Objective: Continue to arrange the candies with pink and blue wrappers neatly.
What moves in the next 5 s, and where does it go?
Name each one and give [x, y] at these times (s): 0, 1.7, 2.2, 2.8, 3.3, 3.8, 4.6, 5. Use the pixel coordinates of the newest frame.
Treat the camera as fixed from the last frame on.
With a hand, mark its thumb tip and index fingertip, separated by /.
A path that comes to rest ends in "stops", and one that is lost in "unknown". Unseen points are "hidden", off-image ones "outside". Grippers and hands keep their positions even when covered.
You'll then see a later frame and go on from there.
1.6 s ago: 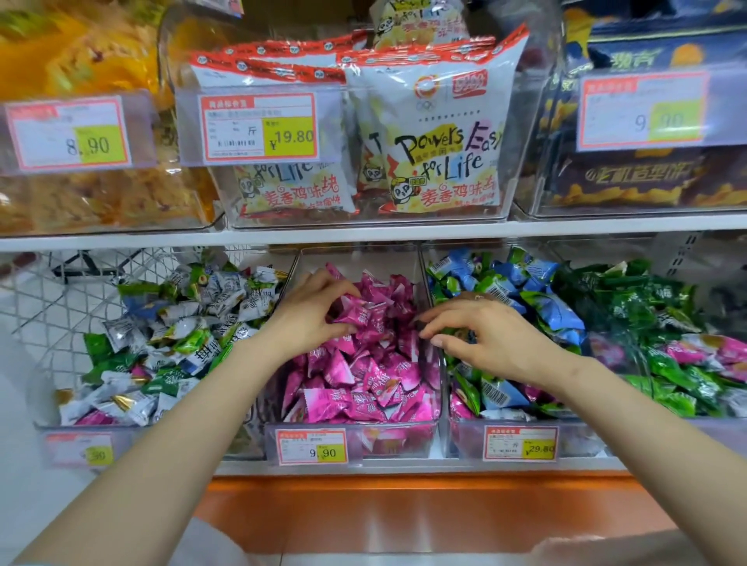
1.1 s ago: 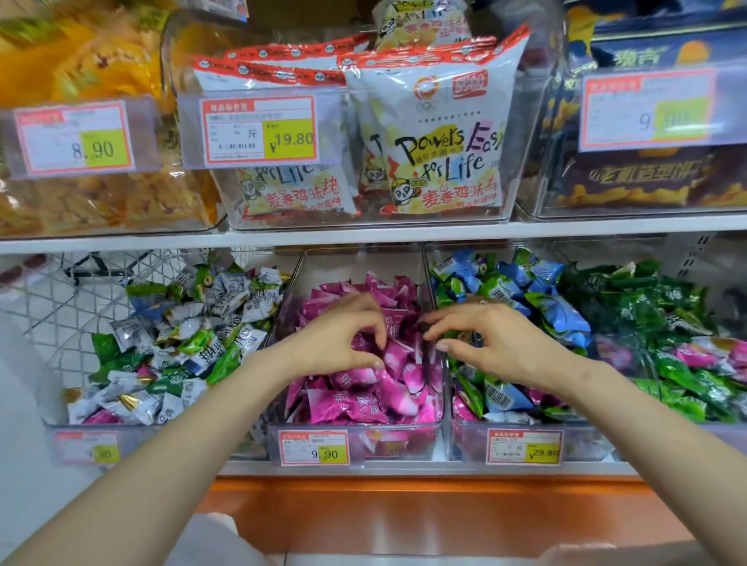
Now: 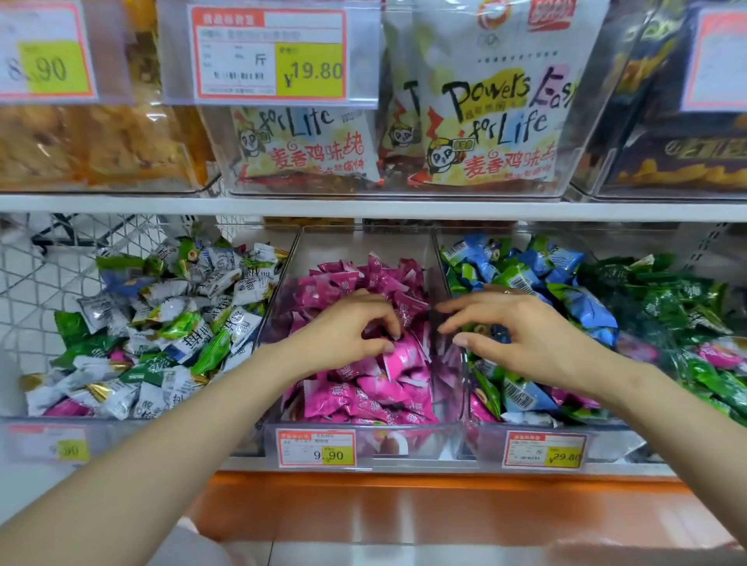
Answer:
left hand: [396, 345]/[397, 332] [281, 359]/[295, 332] [270, 358]/[294, 340] [275, 361]/[296, 333] [294, 352]/[310, 312] [282, 327]/[310, 299] [298, 347]/[328, 356] [288, 309]/[315, 304]

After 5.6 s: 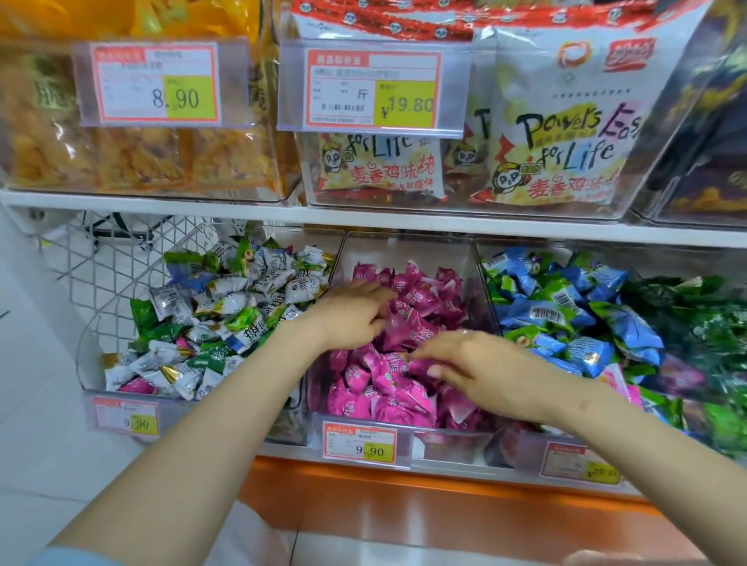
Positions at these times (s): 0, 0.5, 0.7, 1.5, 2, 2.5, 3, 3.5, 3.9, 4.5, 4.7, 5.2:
white and green wrapped candy: hidden hidden hidden hidden hidden hidden hidden hidden hidden [441, 289] [442, 295] [493, 301]
left hand: [388, 321]/[396, 292] [410, 392]/[405, 369] [391, 402]/[388, 388] [441, 387]/[445, 334] [420, 336]/[419, 312] [402, 304]/[410, 293] [432, 303]/[438, 276] [432, 306]/[441, 289] [415, 302]/[418, 286] [436, 270]/[426, 261] [437, 294]/[442, 270] [483, 321]/[494, 286]
right hand: [420, 363]/[401, 347] [435, 352]/[418, 319] [429, 341]/[406, 309] [474, 375]/[453, 337] [492, 380]/[465, 345] [496, 373]/[464, 346] [492, 375]/[464, 344] [494, 373]/[466, 346] [492, 373]/[465, 347] [493, 372]/[465, 345] [492, 374]/[464, 342] [490, 306]/[491, 283]

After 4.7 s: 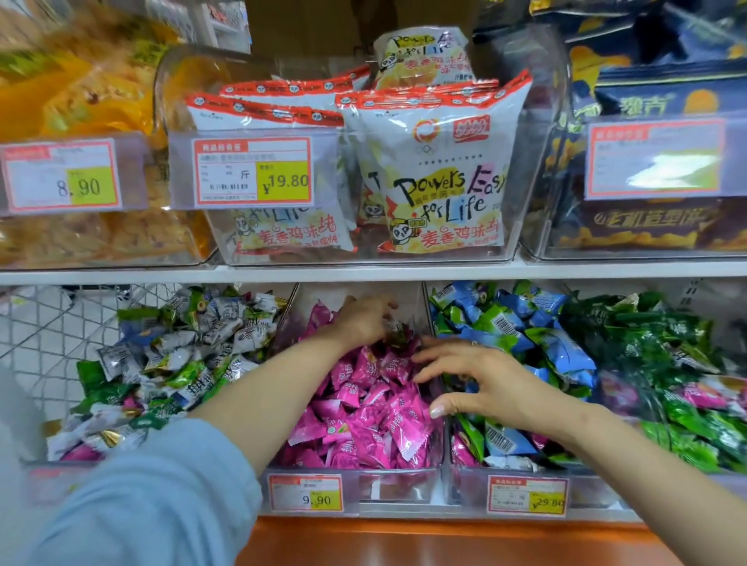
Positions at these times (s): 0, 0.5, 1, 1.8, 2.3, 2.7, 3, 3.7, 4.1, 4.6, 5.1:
white and green wrapped candy: [397, 330] [427, 338] [460, 322] [459, 322] [405, 351] [367, 347] [244, 301] hidden hidden hidden hidden
white and green wrapped candy: hidden hidden [409, 320] [401, 310] [371, 349] [341, 342] [220, 297] hidden hidden hidden hidden
left hand: [393, 329]/[397, 305] [420, 358]/[426, 324] [414, 333]/[410, 308] [394, 306]/[387, 303] [367, 332]/[364, 326] [375, 365]/[356, 324] [250, 312]/[225, 280] [252, 322]/[257, 300] [284, 353]/[286, 310] stops
right hand: [425, 412]/[405, 379] [425, 343]/[427, 319] [458, 330]/[460, 310] [456, 331]/[457, 310] [407, 360]/[405, 340] [379, 361]/[380, 341] [376, 346]/[365, 339] [317, 349]/[308, 332] [314, 368]/[319, 353] [326, 341]/[325, 318] [324, 344]/[317, 329]

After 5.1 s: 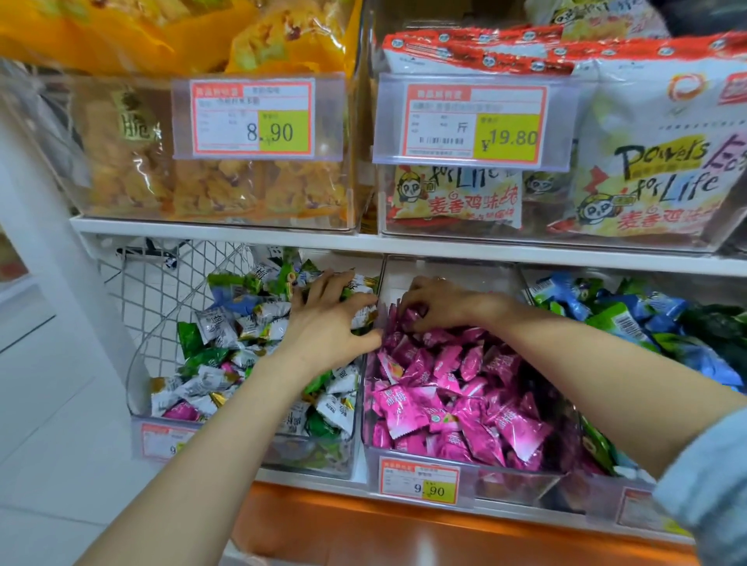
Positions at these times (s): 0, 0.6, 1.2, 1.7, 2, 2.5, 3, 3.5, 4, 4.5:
right hand: [407, 327]/[397, 312] [484, 329]/[471, 323] [398, 385]/[383, 353] [446, 349]/[452, 352] [428, 349]/[410, 332] [420, 381]/[399, 365] [456, 351]/[444, 338] [396, 446]/[375, 385] [381, 441]/[377, 396] [391, 426]/[379, 378]

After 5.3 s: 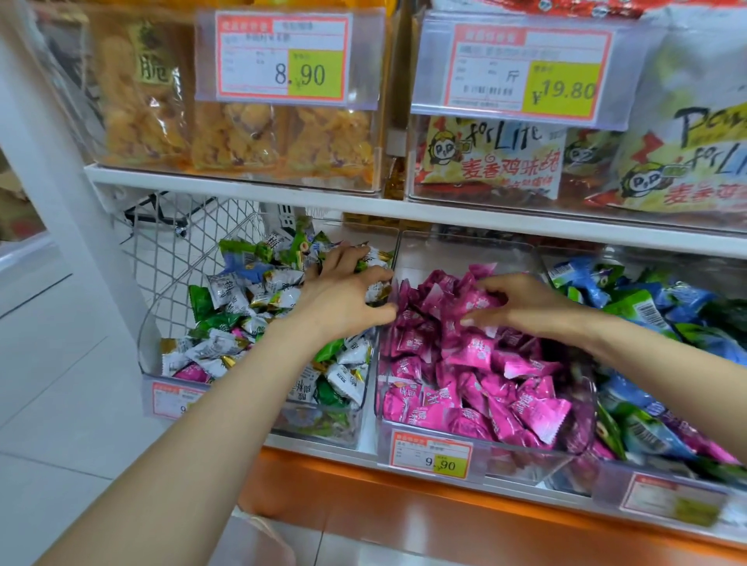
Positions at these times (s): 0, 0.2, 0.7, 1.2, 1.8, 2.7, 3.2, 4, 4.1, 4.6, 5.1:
pink wrapped candy: hidden hidden hidden hidden hidden [735, 433] [735, 433] [735, 433] outside [722, 370] [719, 364]
pink wrapped candy: hidden hidden hidden hidden hidden hidden hidden hidden hidden [722, 444] outside
left hand: [394, 304]/[395, 267] [396, 303]/[395, 268] [396, 303]/[395, 266] [392, 302]/[394, 266] [395, 302]/[394, 265] [434, 304]/[410, 278] [542, 339]/[542, 323] [627, 366]/[654, 352] [643, 368]/[665, 358] [701, 379]/[692, 341] [689, 369]/[689, 328]
right hand: [456, 319]/[463, 283] [457, 305]/[468, 269] [441, 415]/[417, 400] [460, 375]/[441, 364] [441, 330]/[422, 317] [445, 367]/[420, 355] [689, 325]/[673, 320] [719, 415]/[702, 410] [732, 401]/[718, 398] [739, 421]/[728, 400] outside

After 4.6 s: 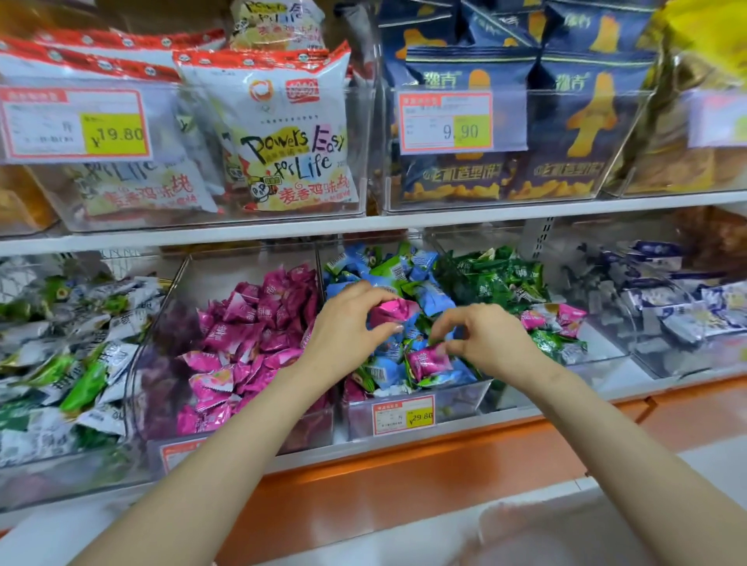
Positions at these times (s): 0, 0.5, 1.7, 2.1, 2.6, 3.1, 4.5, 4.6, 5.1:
blue and green wrapped candy: [455, 376] [455, 376] [438, 360] [441, 362] hidden hidden hidden hidden hidden
left hand: [402, 321]/[398, 294] [389, 316]/[390, 286] [311, 320]/[311, 301] [363, 343]/[360, 316] [363, 324]/[350, 312] [358, 308]/[344, 295] [357, 315]/[350, 295] [355, 313]/[347, 294] [364, 312]/[355, 283]
right hand: [436, 343]/[426, 330] [455, 340]/[437, 335] [434, 360]/[433, 346] [418, 326]/[416, 315] [386, 363]/[396, 344] [390, 334]/[403, 318] [400, 359]/[403, 346] [405, 351]/[403, 336] [364, 379]/[371, 385]

